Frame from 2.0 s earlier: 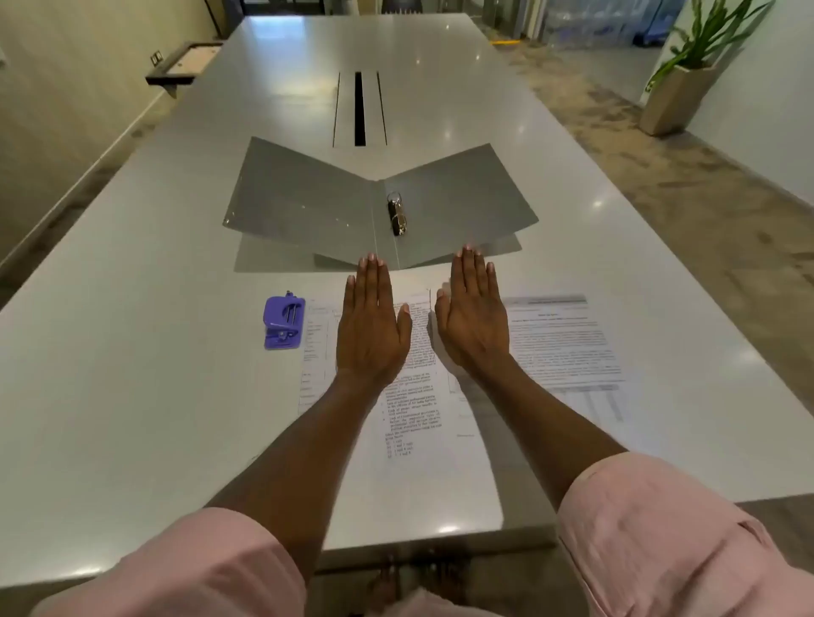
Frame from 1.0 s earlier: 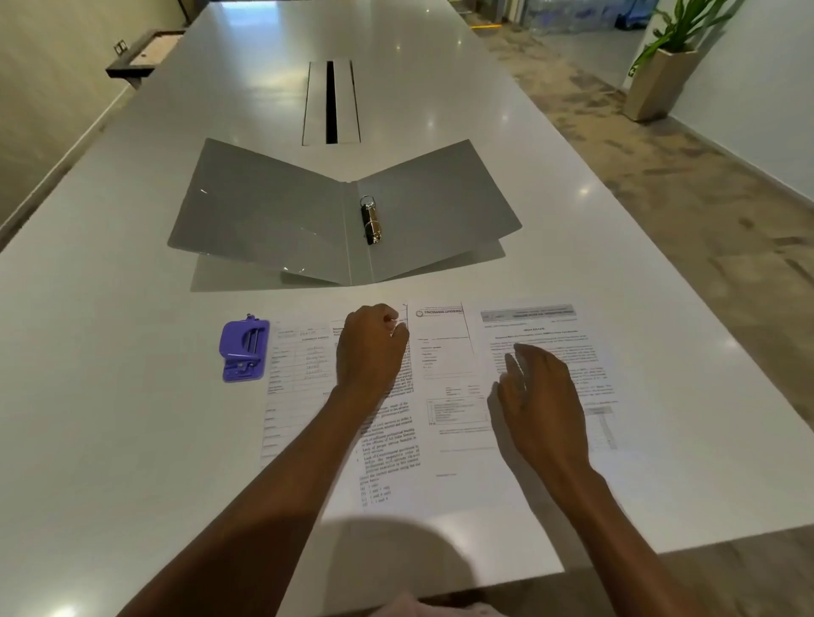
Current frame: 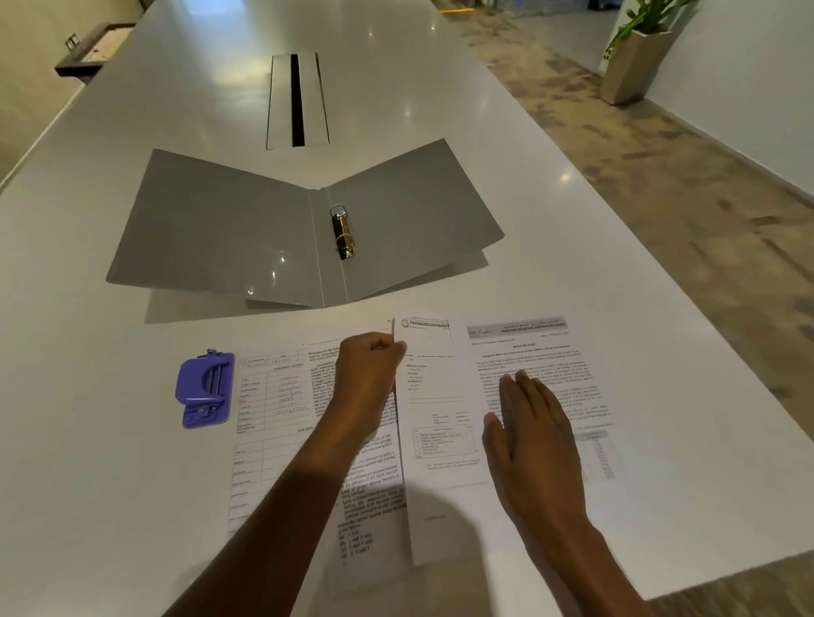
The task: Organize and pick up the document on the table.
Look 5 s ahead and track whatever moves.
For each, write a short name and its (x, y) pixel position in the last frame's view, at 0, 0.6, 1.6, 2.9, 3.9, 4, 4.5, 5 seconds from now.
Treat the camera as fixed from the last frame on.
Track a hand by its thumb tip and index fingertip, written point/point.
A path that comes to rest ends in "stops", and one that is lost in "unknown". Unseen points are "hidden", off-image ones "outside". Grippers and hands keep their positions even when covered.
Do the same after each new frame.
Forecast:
stack of printed paper sheets: (483, 426) (471, 430) (408, 432) (368, 438) (372, 431) (363, 441) (347, 459) (324, 478)
left hand: (400, 350)/(403, 363) (399, 349)/(409, 355) (327, 358)/(339, 356) (300, 349)/(300, 345) (266, 448)/(244, 419) (253, 446)/(231, 419) (239, 439)/(256, 444) (277, 411)/(288, 415)
right hand: (497, 415)/(510, 380) (440, 438)/(442, 399) (475, 385)/(462, 372) (440, 376)/(451, 348) (435, 388)/(423, 379) (429, 392)/(415, 385) (425, 397)/(410, 391) (395, 414)/(391, 396)

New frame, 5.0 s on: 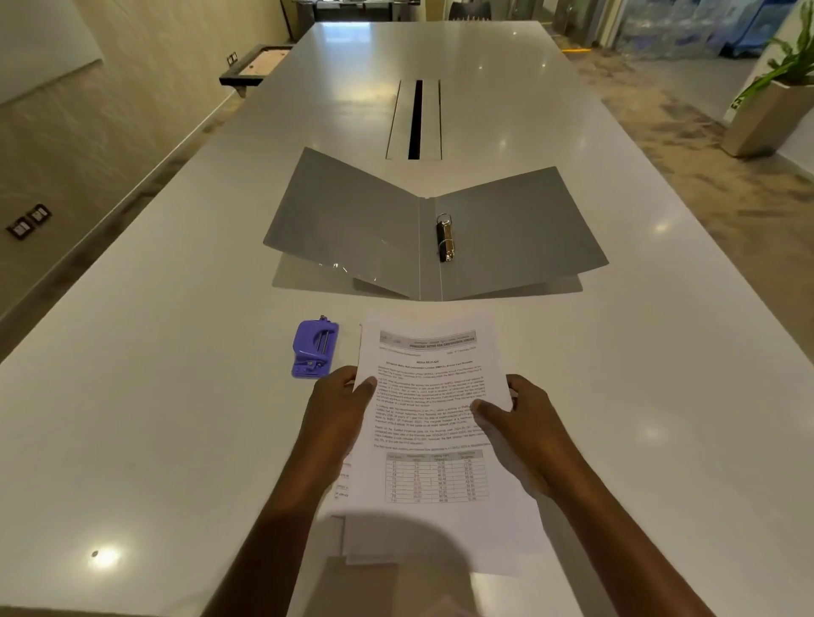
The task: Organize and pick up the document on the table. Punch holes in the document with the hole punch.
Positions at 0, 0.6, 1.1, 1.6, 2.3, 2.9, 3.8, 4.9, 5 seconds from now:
stack of printed paper sheets: (432, 426) (455, 340) (476, 321) (460, 315) (456, 321) (465, 321) (459, 325) (455, 331) (462, 323)
left hand: (374, 377)/(382, 383) (377, 314)/(377, 298) (435, 339)/(423, 310) (424, 346)/(408, 319) (308, 301)/(367, 295) (390, 332)/(381, 310) (379, 317)/(378, 294) (389, 257)/(405, 238) (387, 216)/(395, 191)
right hand: (477, 405)/(476, 387) (513, 348)/(500, 330) (507, 354)/(516, 329) (503, 366)/(504, 343) (528, 368)/(530, 345) (535, 361)/(537, 352) (538, 357)/(548, 334) (500, 308)/(493, 294) (512, 307)/(505, 297)

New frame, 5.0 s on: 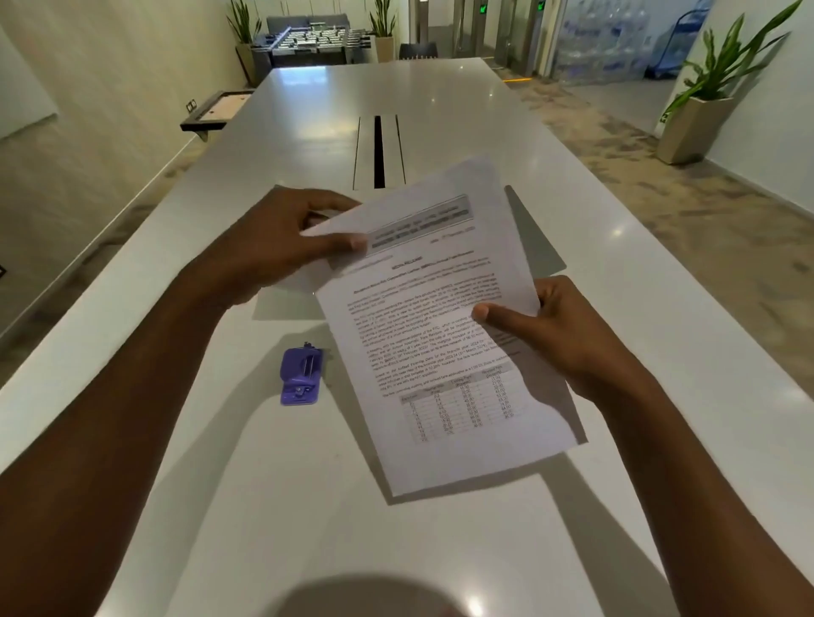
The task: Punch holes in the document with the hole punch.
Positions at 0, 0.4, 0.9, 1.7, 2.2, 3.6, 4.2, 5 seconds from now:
stack of printed paper sheets: (439, 331) (447, 327) (420, 371) (399, 416) (396, 411) (379, 400) (379, 403) (389, 416)
purple hole punch: (301, 375) (301, 375) (301, 375) (281, 355) (280, 367) (278, 370) (277, 372) (283, 389)
left hand: (360, 239)/(366, 217) (355, 304)/(376, 309) (347, 356)/(357, 362) (288, 351)/(291, 347) (290, 363)/(291, 360) (296, 372)/(292, 373) (296, 376)/(293, 376) (301, 394)/(297, 392)
right hand: (482, 310)/(475, 303) (490, 314)/(484, 304) (458, 358)/(451, 348) (430, 396)/(425, 388) (426, 392)/(422, 382) (407, 380)/(406, 373) (410, 384)/(404, 376) (416, 395)/(412, 386)

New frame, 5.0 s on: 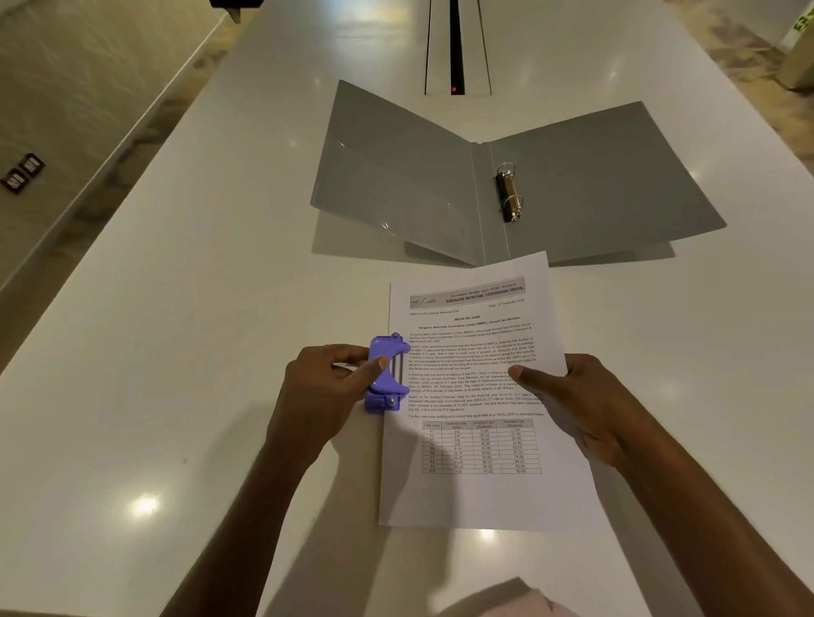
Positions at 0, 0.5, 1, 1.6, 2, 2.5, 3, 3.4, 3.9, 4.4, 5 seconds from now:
stack of printed paper sheets: (476, 391) (473, 390) (476, 385) (474, 388) (474, 389) (472, 387) (475, 390) (475, 388) (491, 391) (543, 395) (606, 365)
left hand: (378, 355)/(369, 348) (384, 358)/(368, 356) (386, 359)/(369, 357) (386, 360)/(366, 357) (384, 364)/(366, 359) (383, 361)/(360, 367) (384, 364)/(360, 372) (384, 354)/(363, 371) (380, 357)/(365, 372) (399, 318)/(378, 313) (515, 344)/(517, 343)
right hand: (513, 372)/(505, 358) (509, 372)/(502, 362) (511, 366)/(502, 355) (510, 374)/(501, 357) (509, 371)/(501, 356) (510, 370)/(501, 357) (510, 372)/(505, 359) (510, 370)/(503, 357) (526, 372)/(517, 358) (577, 374)/(565, 361) (648, 355)/(630, 335)

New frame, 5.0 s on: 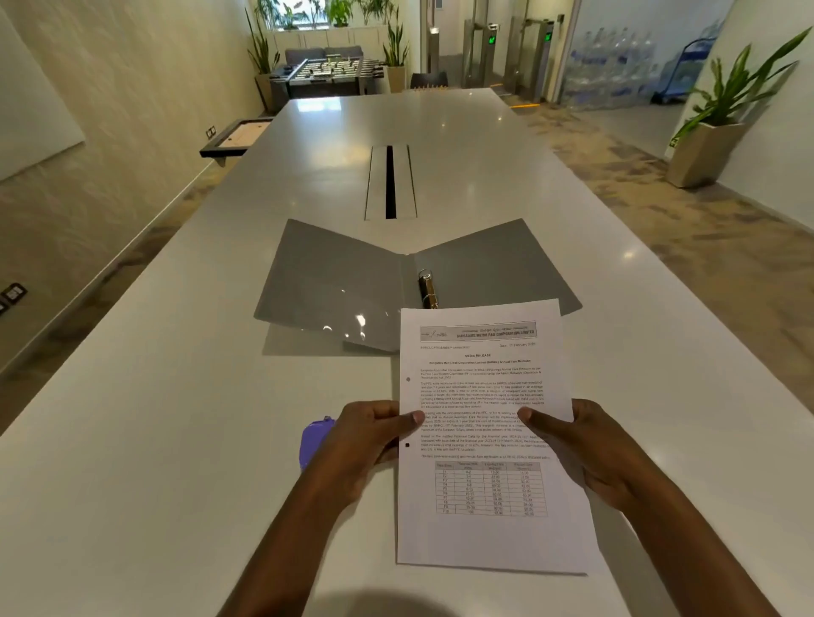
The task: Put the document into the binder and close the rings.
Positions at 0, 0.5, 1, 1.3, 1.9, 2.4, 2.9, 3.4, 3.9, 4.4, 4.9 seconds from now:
stack of printed paper sheets: (485, 426) (495, 398) (490, 293) (502, 311) (530, 336) (549, 400) (556, 434) (558, 418) stops
gray ring binder: (410, 290) (410, 290) (408, 284) (413, 296) (423, 335) (433, 388) (437, 419) stops
left hand: (418, 417)/(424, 416) (430, 395)/(436, 390) (418, 317)/(400, 288) (443, 332)/(405, 297) (460, 377)/(417, 332) (479, 440)/(428, 382) (490, 480)/(431, 415) (489, 483)/(437, 415) (492, 482)/(441, 414) (448, 373)/(451, 364) (446, 376)/(451, 383)
right hand: (523, 415)/(512, 400) (533, 393)/(521, 383) (516, 293)/(515, 280) (528, 311)/(529, 306) (555, 334)/(554, 331) (577, 391)/(578, 388) (591, 417)/(588, 407) (587, 397)/(629, 363) (464, 367)/(456, 359) (464, 381)/(460, 371) (460, 377)/(466, 378)

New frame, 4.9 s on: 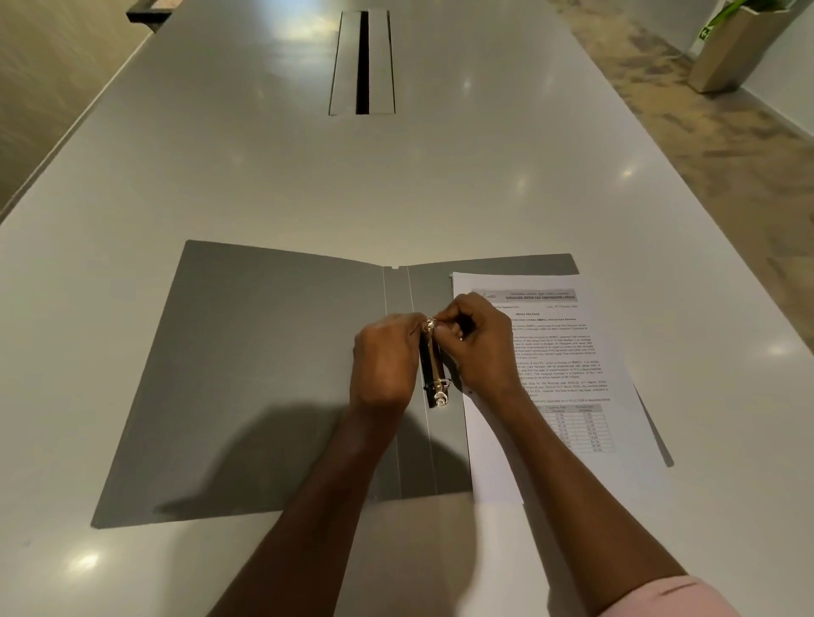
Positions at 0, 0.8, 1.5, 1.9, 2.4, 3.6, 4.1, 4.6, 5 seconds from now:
stack of printed paper sheets: (549, 379) (549, 379) (549, 387) (550, 388) (553, 388) (536, 351) (521, 360) (527, 355) (519, 350)
left hand: (419, 324)/(424, 332) (418, 322)/(425, 325) (444, 276)/(452, 266) (470, 281)/(457, 282) (458, 309)/(452, 309) (430, 312)/(433, 311) (426, 315)/(417, 316) stops
right hand: (436, 325)/(443, 328) (438, 326)/(440, 320) (501, 357)/(503, 329) (502, 358)/(505, 329) (502, 356)/(504, 329) (600, 324)/(588, 323) (580, 331)/(575, 342) (585, 328)/(582, 336) (577, 323)/(571, 324)

